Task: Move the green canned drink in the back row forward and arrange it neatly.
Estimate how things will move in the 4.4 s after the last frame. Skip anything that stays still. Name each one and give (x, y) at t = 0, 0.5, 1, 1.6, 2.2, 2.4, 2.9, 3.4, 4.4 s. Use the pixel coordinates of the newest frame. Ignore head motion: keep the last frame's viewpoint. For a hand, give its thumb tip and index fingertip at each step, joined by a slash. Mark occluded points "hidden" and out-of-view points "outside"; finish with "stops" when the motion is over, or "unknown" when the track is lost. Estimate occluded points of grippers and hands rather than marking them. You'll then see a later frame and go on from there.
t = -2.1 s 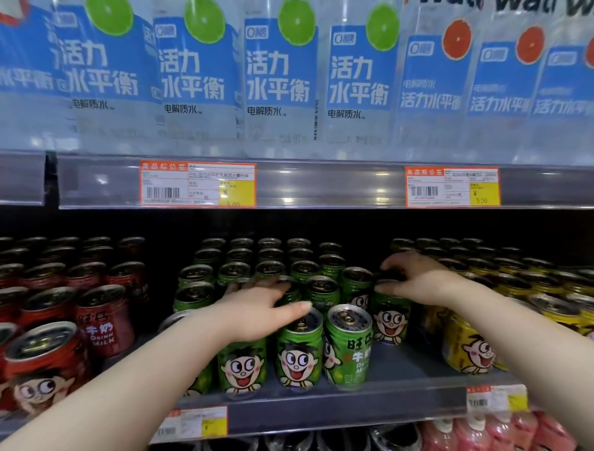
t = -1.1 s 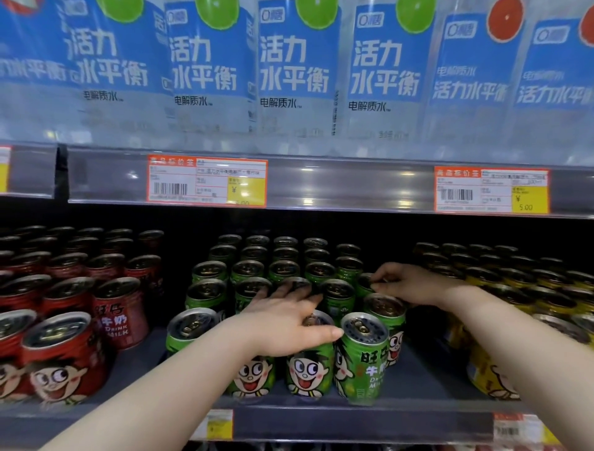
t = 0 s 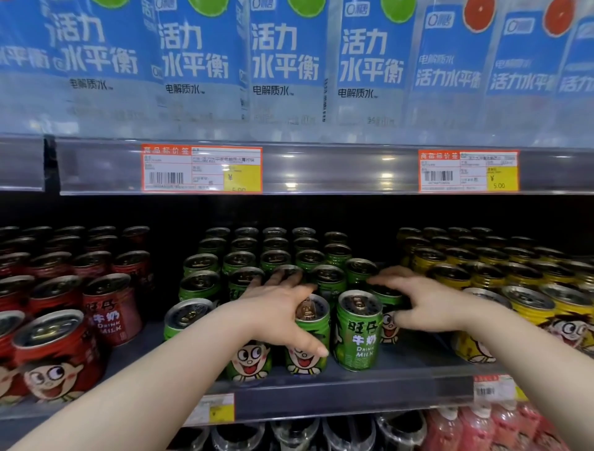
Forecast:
green cartoon milk can: (188, 328) (188, 328) (188, 348) stops
green cartoon milk can: (307, 336) (307, 336) (307, 336) (291, 338) stops
green cartoon milk can: (358, 331) (358, 331) (358, 331) (358, 331) (342, 337) stops
green cartoon milk can: (388, 312) (405, 333) (395, 336) (395, 336) (395, 336) (395, 336) (395, 336) (387, 334) (374, 345)
left hand: (327, 350)/(318, 281) (326, 346)/(317, 281) (249, 293)/(237, 283) (208, 358)/(219, 287) (259, 342)/(259, 284) (259, 343)/(260, 286) (263, 347)/(259, 288) (260, 346)/(264, 284) (210, 276)/(216, 263)
right hand: (389, 315)/(361, 280) (410, 338)/(390, 297) (317, 317)/(309, 272) (273, 349)/(263, 288) (340, 348)/(310, 292) (326, 335)/(324, 288) (358, 324)/(348, 271) (387, 346)/(358, 293) (312, 283)/(298, 256)

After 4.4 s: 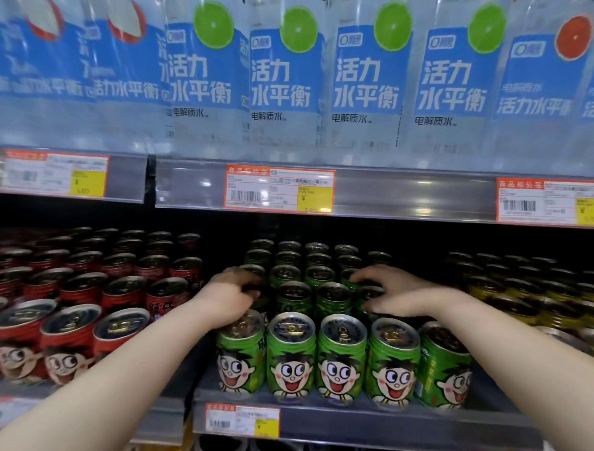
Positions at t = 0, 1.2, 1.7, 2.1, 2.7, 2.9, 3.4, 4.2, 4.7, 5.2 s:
left hand: (260, 288)/(264, 275) (269, 303)/(264, 273) (262, 303)/(251, 273) (264, 293)/(252, 270) (266, 304)/(263, 280) (265, 306)/(262, 281) (266, 306)/(264, 280) (310, 303)/(302, 279) (324, 315)/(315, 291) (318, 301)/(312, 287)
right hand: (359, 303)/(345, 275) (320, 306)/(313, 279) (320, 306)/(313, 281) (321, 307)/(313, 281) (279, 309)/(274, 276) (271, 309)/(278, 279) (307, 305)/(303, 271) (368, 314)/(362, 282) (399, 314)/(398, 286) (424, 349)/(417, 308)

